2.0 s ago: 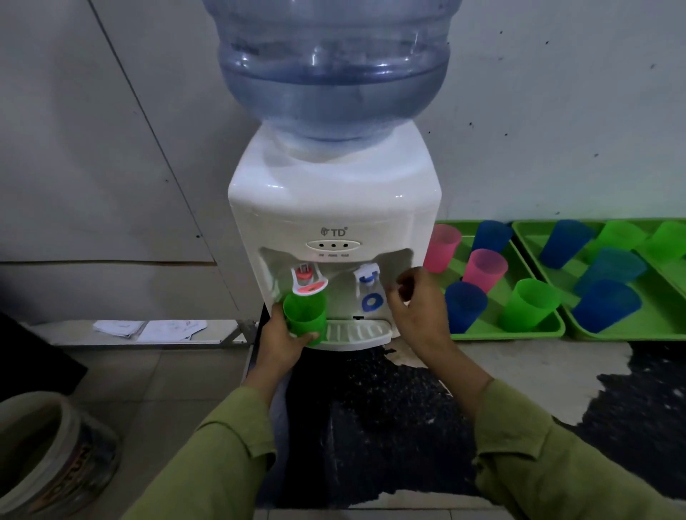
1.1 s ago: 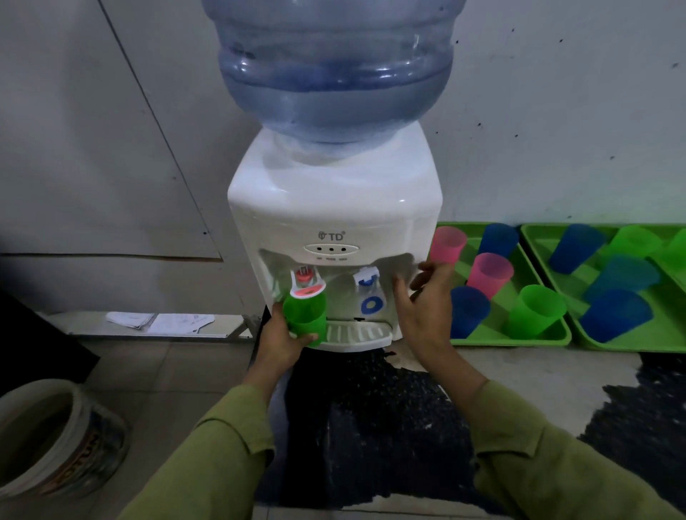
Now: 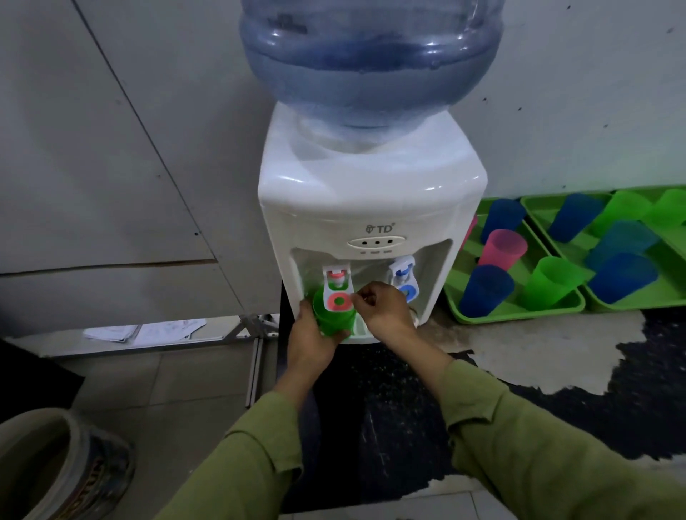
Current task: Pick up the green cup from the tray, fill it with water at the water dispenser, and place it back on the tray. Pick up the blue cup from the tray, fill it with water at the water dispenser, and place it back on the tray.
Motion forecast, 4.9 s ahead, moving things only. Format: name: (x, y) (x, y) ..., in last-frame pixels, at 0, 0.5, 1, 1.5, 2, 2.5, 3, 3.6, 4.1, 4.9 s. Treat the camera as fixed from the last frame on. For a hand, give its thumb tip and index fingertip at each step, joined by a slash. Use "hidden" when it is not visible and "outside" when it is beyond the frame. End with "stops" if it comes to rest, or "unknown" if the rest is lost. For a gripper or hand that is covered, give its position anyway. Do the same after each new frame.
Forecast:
green plastic cup: (332, 316) (342, 328) (382, 356) (543, 354) (658, 302) outside (654, 275) (668, 275) stops
light blue plastic cup: (622, 242) (622, 242) (622, 242) (622, 242) (622, 242) (622, 242) (622, 242) (622, 242) (620, 242) (648, 198)
left hand: (350, 332)/(320, 302) (359, 348)/(329, 321) (409, 383)/(380, 351) (599, 385)/(550, 347) outside/(665, 290) outside/(682, 250) outside/(657, 260) outside/(667, 250) (667, 236)/(651, 218) (609, 243)/(605, 224)
right hand: (353, 295)/(357, 299) (380, 318)/(382, 323) (468, 359)/(465, 340) (647, 350)/(636, 330) outside outside outside outside (649, 249)/(637, 213) (664, 202)/(676, 161)

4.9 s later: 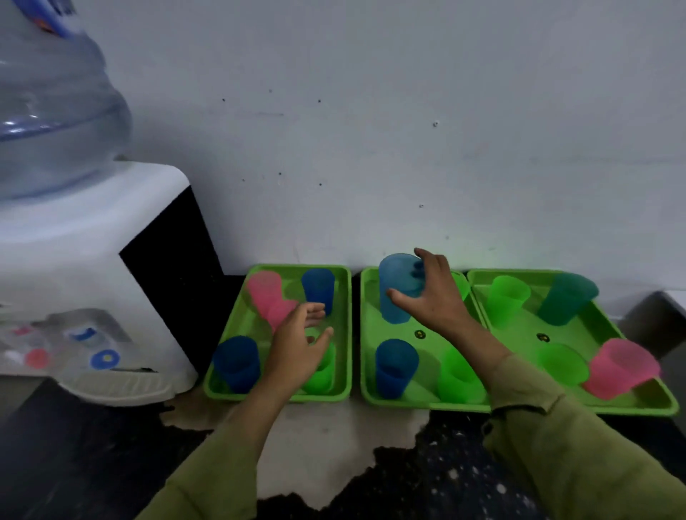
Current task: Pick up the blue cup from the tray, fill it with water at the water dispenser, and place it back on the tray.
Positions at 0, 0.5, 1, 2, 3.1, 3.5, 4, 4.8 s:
light blue plastic cup: (401, 285) (265, 335) (122, 394) (56, 381) (77, 375) (78, 370) stops
red and white tap lever: (36, 358) (36, 358) (36, 358) (36, 358) (62, 361) (47, 351) (61, 343) (61, 343)
left hand: (330, 329)/(325, 309) (184, 361)/(180, 343) (43, 400)/(38, 389) (4, 340)/outside (15, 352)/(15, 366) outside outside outside
right hand: (388, 292)/(413, 250) (234, 339)/(278, 301) (61, 415)/(121, 354) (2, 389)/(65, 350) (30, 390)/(80, 350) (28, 392)/(84, 348) (36, 393)/(79, 353) (32, 388)/(82, 353)

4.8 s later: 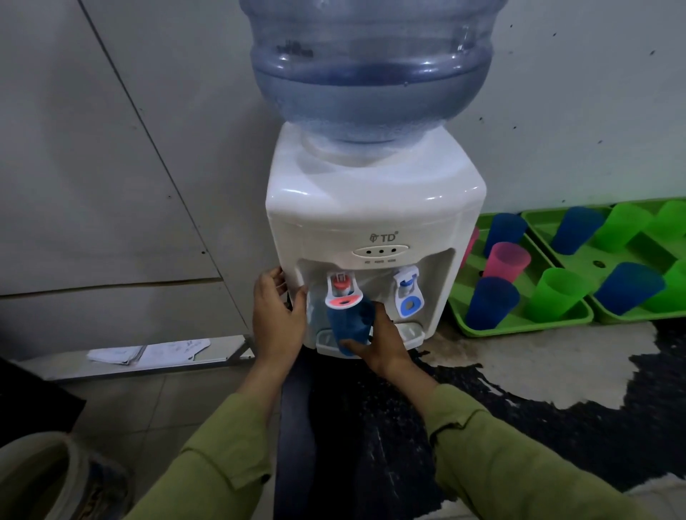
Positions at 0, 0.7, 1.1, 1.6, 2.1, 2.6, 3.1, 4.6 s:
light blue plastic cup: (349, 325) (352, 325) (353, 333) (358, 331) (387, 362) (561, 353) (683, 244) (619, 243)
red and white tap lever: (344, 300) (347, 299) (350, 320) (350, 312) stops
left hand: (305, 285)/(286, 270) (333, 284)/(336, 302) (340, 305)/(335, 316) (333, 302)/(334, 311) (348, 350)/(350, 355) (521, 352)/(519, 356) (626, 252)/(622, 252) (582, 257)/(552, 246)
right hand: (339, 342)/(359, 308) (340, 344)/(363, 304) (341, 344)/(362, 304) (345, 344)/(367, 306) (386, 387)/(395, 342) (569, 373)/(575, 328) (678, 257)/outside (635, 224)/(632, 218)

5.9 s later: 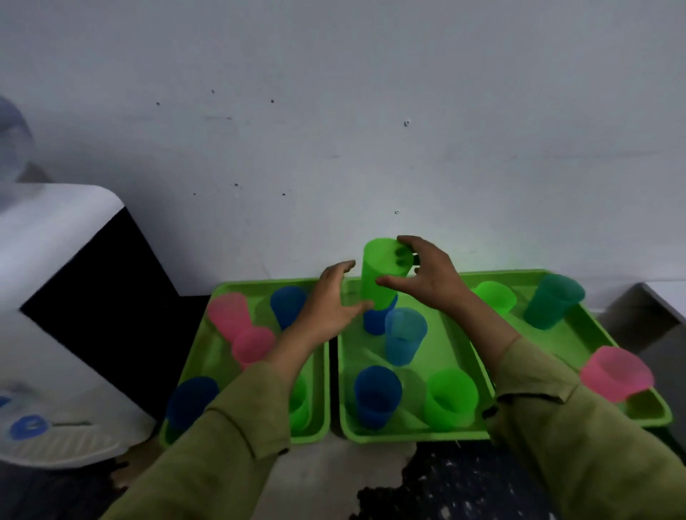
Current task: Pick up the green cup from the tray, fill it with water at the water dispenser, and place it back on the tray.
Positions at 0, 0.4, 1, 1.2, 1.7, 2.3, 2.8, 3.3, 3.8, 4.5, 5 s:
green plastic cup: (385, 271) (306, 306) (139, 444) (100, 482) (57, 468) (69, 437) (75, 435) (79, 428) stops
blue and white tap lever: (28, 427) (28, 427) (28, 427) (28, 427) (28, 427) (46, 422) (40, 436) (54, 409) (70, 403) stops
left hand: (372, 301)/(353, 261) (303, 337)/(289, 287) (125, 484)/(105, 430) (85, 517)/(66, 467) (39, 491)/(25, 447) (47, 468)/(37, 419) (53, 470)/(49, 416) (49, 470)/(51, 411) stops
right hand: (376, 281)/(397, 237) (282, 316)/(316, 266) (149, 395)/(180, 361) (82, 410)/(126, 356) (30, 394)/(69, 347) (24, 429)/(50, 401) (10, 442)/(13, 458) outside/(12, 419) (11, 373)/(50, 344) (12, 374)/(46, 345) outside/(21, 418)

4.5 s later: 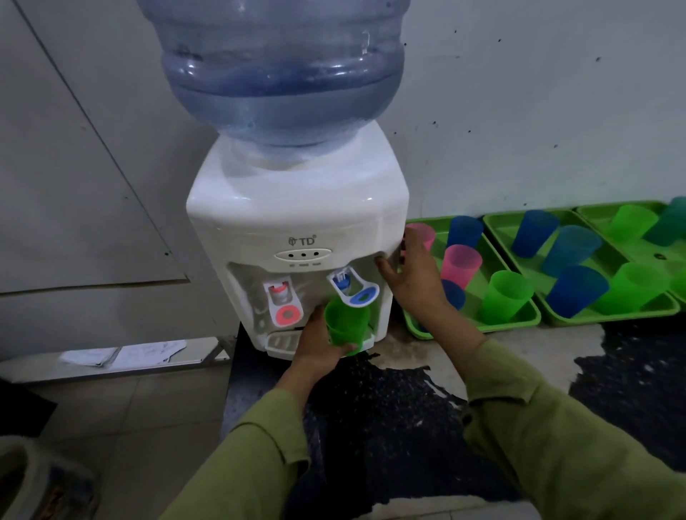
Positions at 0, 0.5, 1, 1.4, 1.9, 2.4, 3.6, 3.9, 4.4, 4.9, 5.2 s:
green plastic cup: (348, 323) (348, 323) (348, 328) (347, 331) (350, 331) (387, 364) (587, 179) (595, 183) (584, 214) (580, 219) (577, 219)
blue and white tap lever: (363, 295) (363, 295) (359, 311) (347, 315) (348, 309) stops
left hand: (360, 345)/(335, 303) (359, 345)/(333, 305) (358, 347)/(335, 309) (359, 346)/(336, 310) (363, 349)/(349, 318) (406, 384)/(369, 355) (606, 191)/(568, 170) (610, 199)/(576, 175) (594, 228)/(564, 204) (588, 230)/(561, 207) (585, 208)/(571, 192)
right hand: (376, 254)/(389, 234) (370, 266)/(387, 287) (358, 292)/(369, 309) (351, 302)/(367, 315) (374, 300)/(381, 305) (466, 322)/(466, 310) (627, 208)/(625, 202) (612, 233)/(606, 229) (609, 247)/(601, 242) stops

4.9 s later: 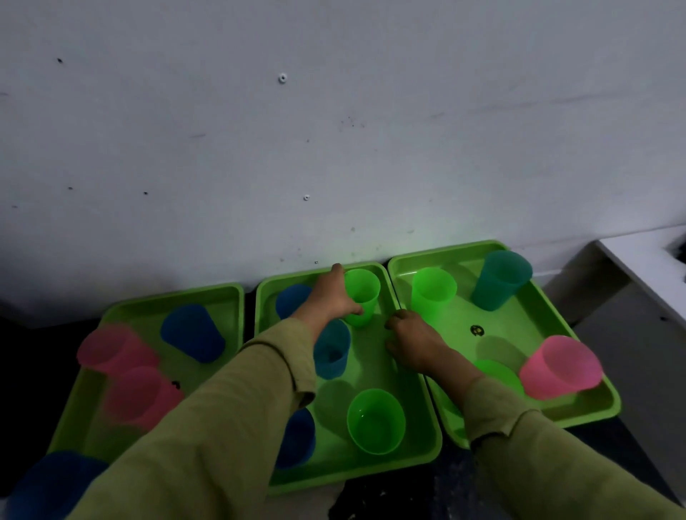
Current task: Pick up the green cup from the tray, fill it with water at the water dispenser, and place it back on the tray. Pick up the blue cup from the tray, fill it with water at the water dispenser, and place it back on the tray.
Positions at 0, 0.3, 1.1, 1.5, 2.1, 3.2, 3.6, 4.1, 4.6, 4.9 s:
dark blue plastic cup: (292, 301) (292, 301) (293, 304) (251, 292) (75, 478) outside outside outside outside outside
left hand: (364, 312)/(343, 273) (344, 289)/(336, 261) (301, 320)/(281, 280) (261, 301)/(229, 256) outside/(60, 420) outside outside outside outside outside
right hand: (389, 340)/(390, 326) (387, 343)/(388, 327) (386, 343)/(386, 324) (330, 318)/(340, 292) outside/(125, 441) outside outside outside outside outside

